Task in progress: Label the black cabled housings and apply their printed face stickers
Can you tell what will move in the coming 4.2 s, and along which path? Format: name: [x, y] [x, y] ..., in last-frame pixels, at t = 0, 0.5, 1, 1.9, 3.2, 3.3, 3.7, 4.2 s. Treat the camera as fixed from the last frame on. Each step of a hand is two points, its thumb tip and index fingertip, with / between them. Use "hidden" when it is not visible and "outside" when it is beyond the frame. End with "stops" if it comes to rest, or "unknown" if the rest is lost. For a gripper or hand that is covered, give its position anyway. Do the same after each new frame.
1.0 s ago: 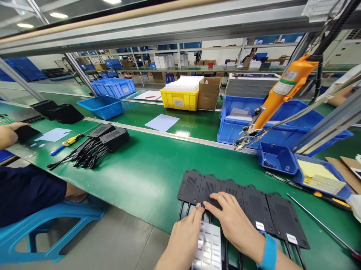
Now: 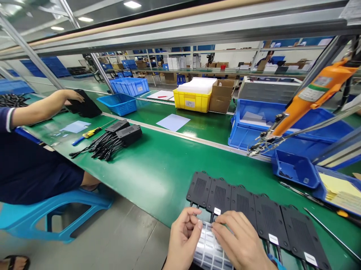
sheet of small white labels: [211, 248] [200, 235] [202, 238] [202, 240] [203, 224] [203, 228] [201, 217] [202, 210]
left hand: [201, 219]/[200, 215] [184, 214]/[192, 201] [179, 222]/[191, 201] [179, 223]/[195, 204] [199, 211]/[188, 196] [202, 213]/[189, 195] [196, 217]/[187, 192] [194, 215]/[191, 195]
right hand: [218, 229]/[213, 233] [202, 197]/[203, 203] [199, 195]/[199, 202] [199, 195]/[200, 202] [205, 212]/[201, 212] [206, 212]/[201, 212] [205, 213]/[201, 216] [212, 207]/[207, 187]

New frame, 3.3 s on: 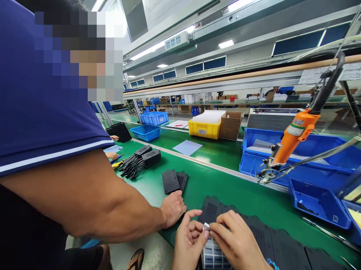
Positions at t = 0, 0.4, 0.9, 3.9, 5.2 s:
sheet of small white labels: [213, 253] [212, 241] [213, 234] [215, 156] [215, 156]
black housing with green face sticker: [170, 181] [170, 181] [170, 181] [190, 172] [242, 230]
black housing with green face sticker: [182, 180] [182, 180] [182, 180] [192, 176] [254, 232]
small white label: [206, 226] hidden hidden hidden [255, 220]
left hand: [210, 230]/[200, 214] [206, 235]/[198, 213] [204, 232]/[202, 215] [190, 183]/[182, 165] [231, 258]/[228, 217]
right hand: [215, 229]/[210, 230] [213, 230]/[210, 233] [221, 229]/[217, 208] unknown

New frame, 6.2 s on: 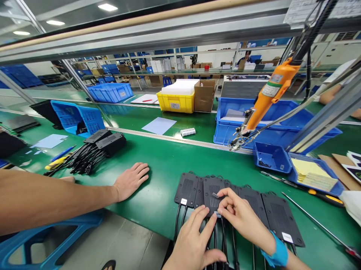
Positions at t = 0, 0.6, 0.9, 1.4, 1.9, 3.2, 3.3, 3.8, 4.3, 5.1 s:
black housing with green face sticker: hidden hidden hidden hidden [227, 197] [217, 195] stops
small white label: [215, 195] [215, 196] hidden hidden hidden [216, 212] stops
left hand: [228, 263]/[215, 216] [230, 262]/[217, 217] [234, 254]/[219, 216] [220, 224]/[211, 201] [220, 214]/[205, 182] [210, 226]/[213, 214] [210, 226]/[213, 213] [226, 246]/[215, 213] [228, 248]/[217, 216] [217, 236]/[211, 208]
right hand: [220, 208]/[217, 198] [221, 208]/[216, 198] [227, 199]/[223, 189] [233, 199]/[229, 187] [229, 199]/[226, 186] [218, 205]/[222, 217] [217, 205]/[222, 217] [218, 207]/[221, 218] [218, 206]/[220, 216] [239, 216]/[227, 203]

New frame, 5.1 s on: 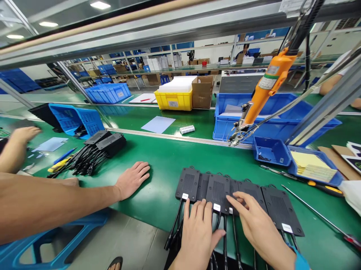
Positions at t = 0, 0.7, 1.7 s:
black housing with green face sticker: [218, 192] [235, 197] [245, 205]
left hand: [218, 229]/[212, 203] [214, 215]/[210, 185] [187, 189]/[218, 195]
right hand: [239, 209]/[227, 198] [243, 204]/[229, 202] [262, 207]/[240, 200]

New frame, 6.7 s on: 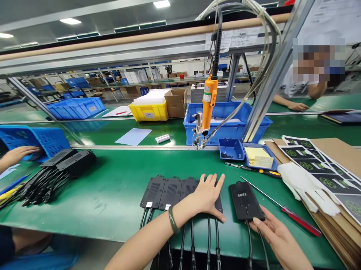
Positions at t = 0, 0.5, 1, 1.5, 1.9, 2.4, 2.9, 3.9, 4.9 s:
black cabled housing: [153, 192] [153, 192] [153, 192] [153, 192] [156, 194] [154, 194] [161, 197] [158, 195] [157, 197]
black cabled housing: [190, 189] [190, 189] [194, 195] [195, 199] stops
black cabled housing: [245, 201] [237, 201] stops
white work glove: [305, 185] [305, 185] [305, 185] [305, 185] [305, 185] [305, 185] [305, 185] [254, 202] [210, 187]
left hand: [223, 223]/[223, 176] [208, 222]/[209, 174] [188, 215]/[192, 168] [172, 213]/[179, 168] [157, 217]/[169, 174] [157, 216]/[155, 176] [170, 211]/[166, 184] [153, 198]/[149, 188] [146, 201]/[147, 193]
right hand: [255, 216]/[249, 201] [246, 218]/[247, 206] [254, 218]/[252, 209] [253, 221]/[251, 212] [251, 221]/[250, 211] [248, 219]/[249, 207] [238, 212]/[242, 196] [257, 193]/[251, 188] [201, 203]/[211, 182]

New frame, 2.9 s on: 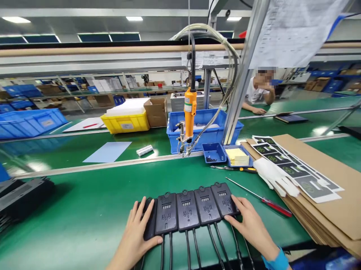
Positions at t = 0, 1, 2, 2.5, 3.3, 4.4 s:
white work glove: [275, 176] [240, 199] [200, 193] [141, 240] outside hidden
left hand: [160, 232]/[153, 201] [139, 221]/[133, 210] [130, 227]/[131, 217] [95, 235]/[118, 218] [155, 239]/[150, 209] [122, 214]/[131, 206]
right hand: [228, 212]/[229, 196] [241, 190]/[236, 186] [193, 213]/[200, 188] [142, 237]/[129, 238] [162, 268]/[148, 266] [169, 251]/[162, 232]

